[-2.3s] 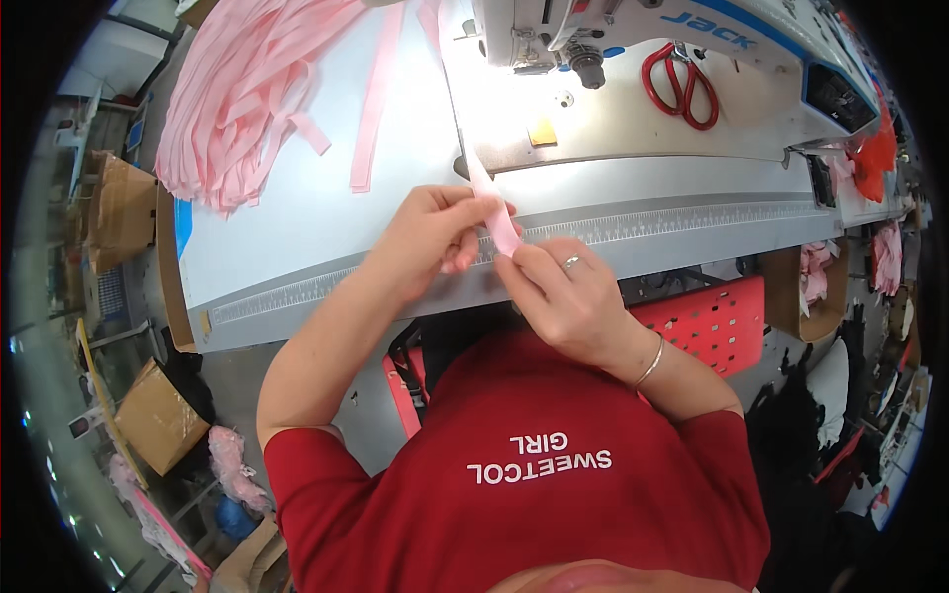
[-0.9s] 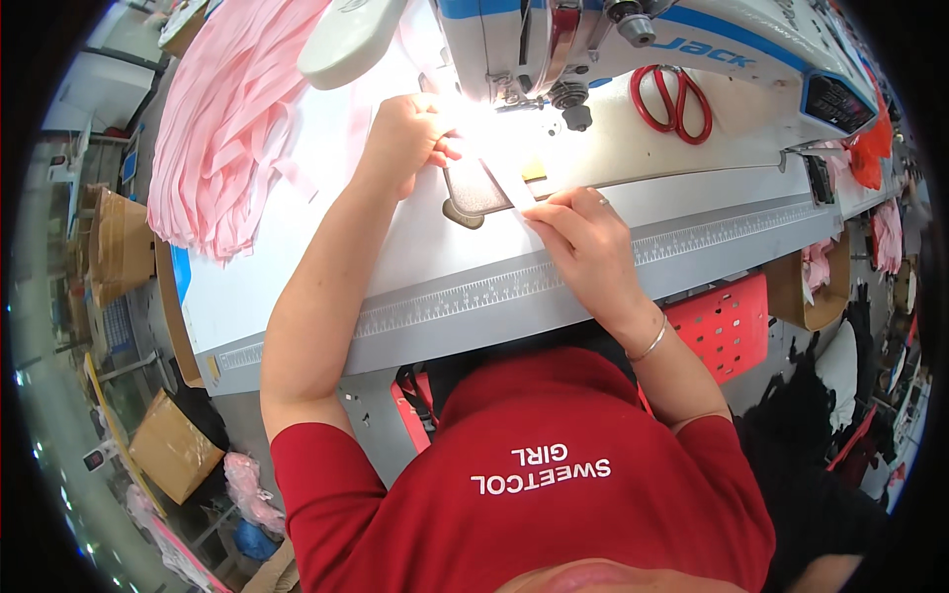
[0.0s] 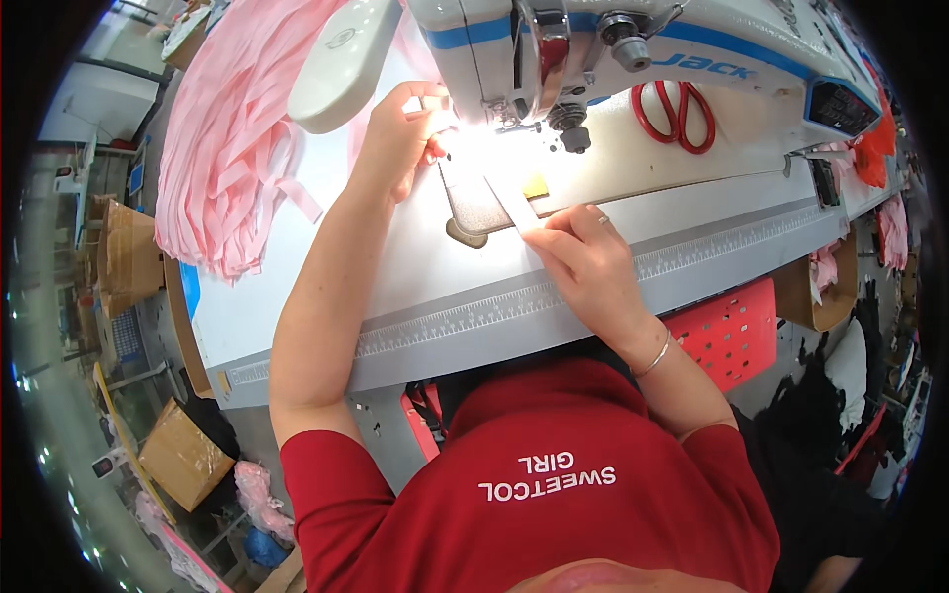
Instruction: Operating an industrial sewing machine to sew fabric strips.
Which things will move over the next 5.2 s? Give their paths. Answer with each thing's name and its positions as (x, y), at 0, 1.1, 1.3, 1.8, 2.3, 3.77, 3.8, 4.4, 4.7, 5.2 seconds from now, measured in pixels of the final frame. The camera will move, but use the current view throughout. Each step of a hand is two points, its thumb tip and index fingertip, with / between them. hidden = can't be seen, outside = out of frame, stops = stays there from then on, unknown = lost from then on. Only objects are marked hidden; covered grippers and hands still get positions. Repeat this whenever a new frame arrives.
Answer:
pink fabric strip: (501, 188) (476, 315) (491, 284) (506, 266) (520, 259) (516, 239) stops
left hand: (440, 111)/(443, 93) (458, 267)/(465, 243) (469, 253)/(475, 221) (465, 217)/(478, 186) (466, 200)/(483, 165) (470, 210)/(480, 186) (469, 211)/(479, 187) (465, 215)/(479, 187) (473, 218)/(487, 186) (474, 216)/(488, 181)
right hand: (542, 247)/(536, 238) (497, 215)/(478, 205) (511, 216)/(498, 204) (535, 262)/(515, 243) (543, 245)/(519, 222) (539, 273)/(535, 256) (539, 273)/(534, 255) (541, 266)/(539, 254) (548, 267)/(540, 248) (557, 273)/(537, 244)

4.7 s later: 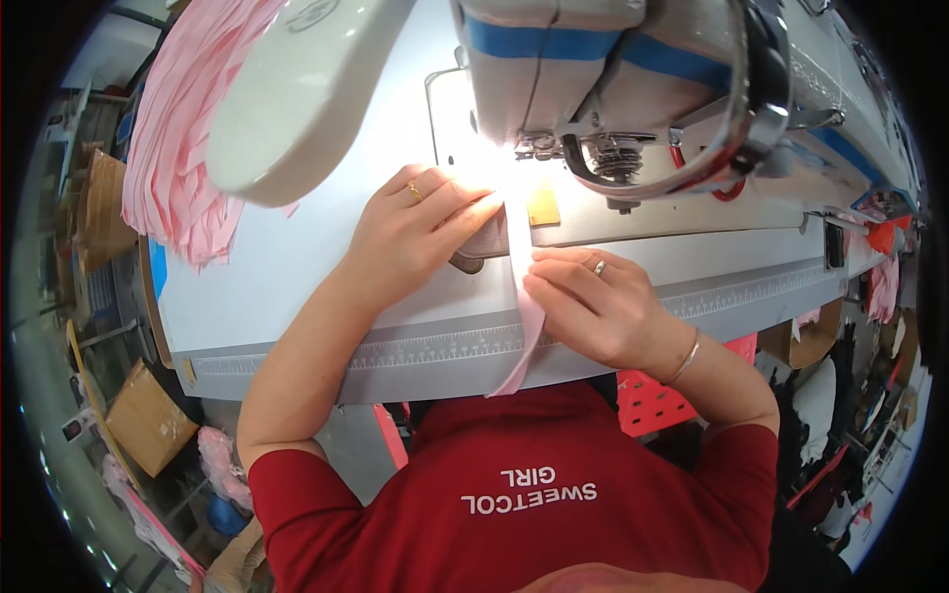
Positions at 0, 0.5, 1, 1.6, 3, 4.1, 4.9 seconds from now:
pink fabric strip: (522, 267) (523, 268) (523, 269) (516, 265) (511, 270) (508, 263) (498, 259)
right hand: (547, 300)/(542, 281) (554, 306)/(540, 275) (553, 304)/(541, 278) (540, 300)/(539, 292) (530, 301)/(536, 294) (531, 304)/(526, 288) (514, 293)/(513, 274)

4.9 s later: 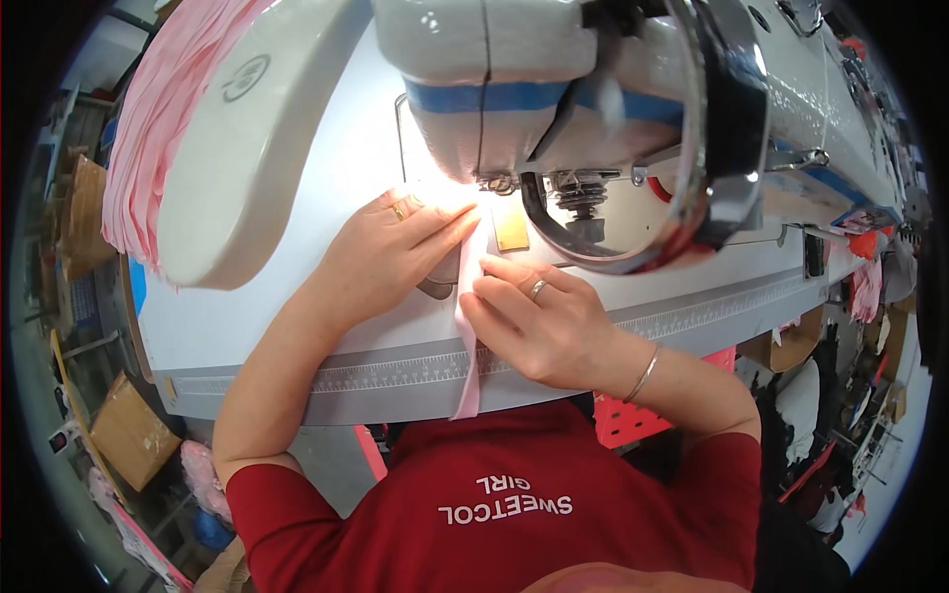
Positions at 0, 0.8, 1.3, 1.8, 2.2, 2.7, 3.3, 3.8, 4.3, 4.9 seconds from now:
pink fabric strip: (469, 282) (466, 308) (463, 307) (466, 308) (466, 304) (465, 304) (473, 302) (476, 304) (471, 301) (473, 294)
right hand: (485, 315)/(484, 297) (497, 307)/(474, 286) (495, 301)/(472, 281) (494, 298)/(478, 277) (499, 298)/(477, 276) (497, 293)/(476, 270) (499, 287)/(476, 264) (505, 284)/(493, 270) (504, 276)/(496, 263) (504, 285)/(488, 260)

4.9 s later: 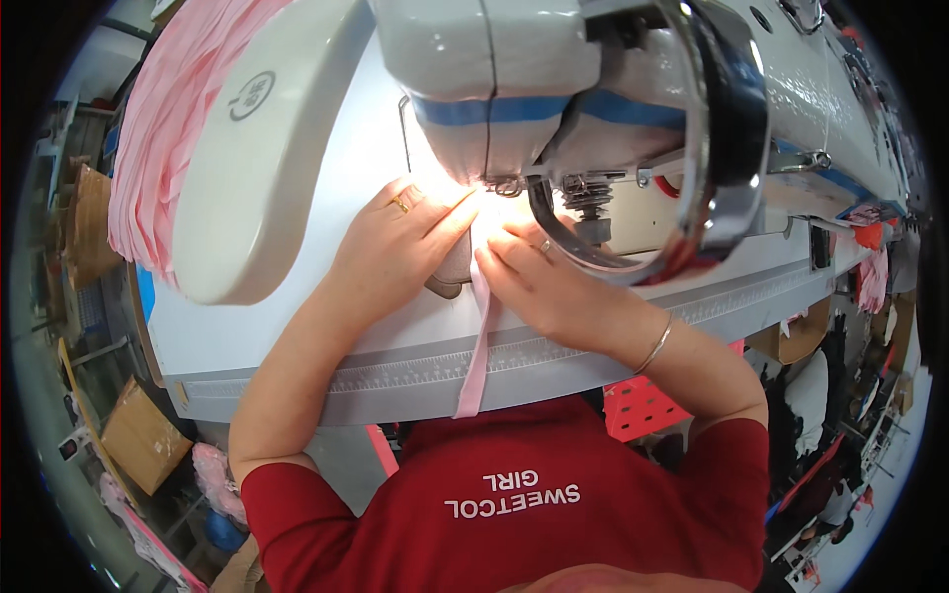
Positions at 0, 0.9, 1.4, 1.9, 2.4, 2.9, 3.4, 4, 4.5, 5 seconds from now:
pink fabric strip: (482, 294) (483, 285) (484, 290) (493, 280) (496, 281) (496, 266) (460, 310) (491, 322) (508, 324) (510, 320)
left hand: (441, 241)/(469, 204) (444, 237)/(474, 200) (443, 237)/(472, 202) (445, 240)/(474, 204) (451, 233)/(472, 201) (454, 230)/(458, 220) (400, 257)/(425, 236) (391, 250)/(396, 240) (411, 336)/(405, 317) (415, 336)/(409, 317)
right hand: (512, 284)/(496, 260) (518, 322)/(506, 303) (514, 335)/(497, 320) (520, 331)/(512, 322) (522, 314)/(503, 303) (536, 314)/(509, 303) (515, 407)/(502, 401) (573, 404)/(561, 400) (629, 340)/(624, 339) (622, 345)/(619, 337)

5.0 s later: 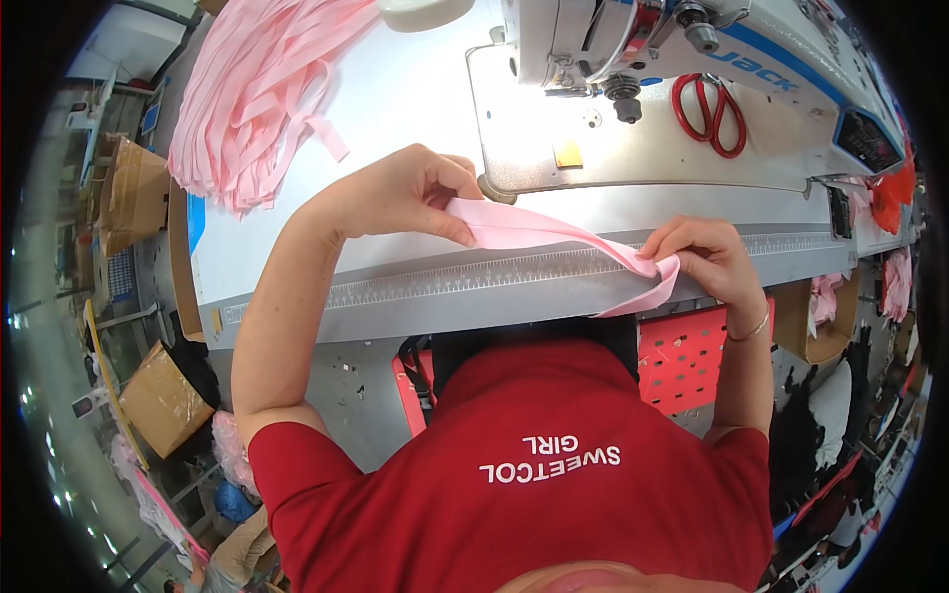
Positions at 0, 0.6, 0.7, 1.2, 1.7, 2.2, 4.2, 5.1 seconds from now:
pink fabric strip: (560, 233) (573, 245) (560, 252) (553, 260) (552, 250) (555, 258) (632, 369) (634, 366)
left hand: (473, 240)/(468, 227) (478, 212)/(496, 200) (478, 228)/(500, 223) (494, 249)/(520, 242) (490, 245)/(518, 235) (507, 219)/(525, 203) (609, 337)/(605, 334) (613, 339)/(609, 335)
right hand: (662, 267)/(658, 262) (654, 260)/(639, 237) (643, 262)/(609, 224) (545, 226)/(538, 246) (550, 212)/(545, 242) (573, 242)/(554, 227) (704, 408)/(707, 407) (630, 340)/(635, 332)

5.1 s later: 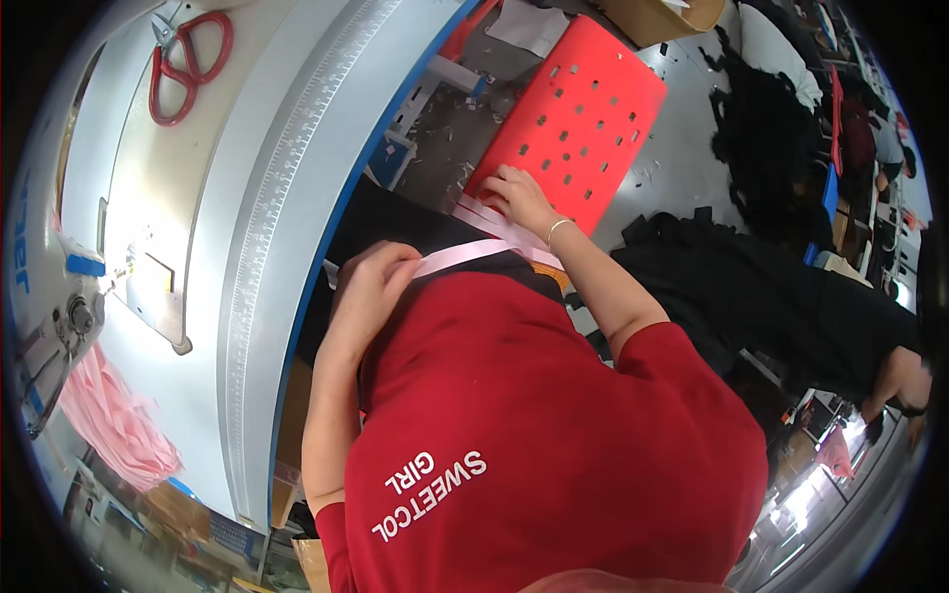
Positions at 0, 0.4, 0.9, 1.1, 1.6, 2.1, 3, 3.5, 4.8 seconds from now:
pink fabric strip: (467, 254) (460, 253) (457, 237) (481, 213) hidden hidden hidden hidden hidden
left hand: (413, 263)/(412, 261) (406, 262)/(407, 262) (408, 257)/(398, 249) (434, 209)/(432, 204) (414, 308)/(421, 300) (140, 439)/(136, 439) (102, 423)/(99, 423) (102, 425)/(103, 425) (124, 439)/(115, 428)
right hand: (485, 201)/(483, 190) (484, 199)/(476, 193) (584, 180)/(593, 170) (526, 240)/(528, 218) (549, 220)/(547, 216) (450, 184)/(459, 182) (352, 272)/(352, 274) (343, 278)/(348, 281) (108, 409)/(102, 413)

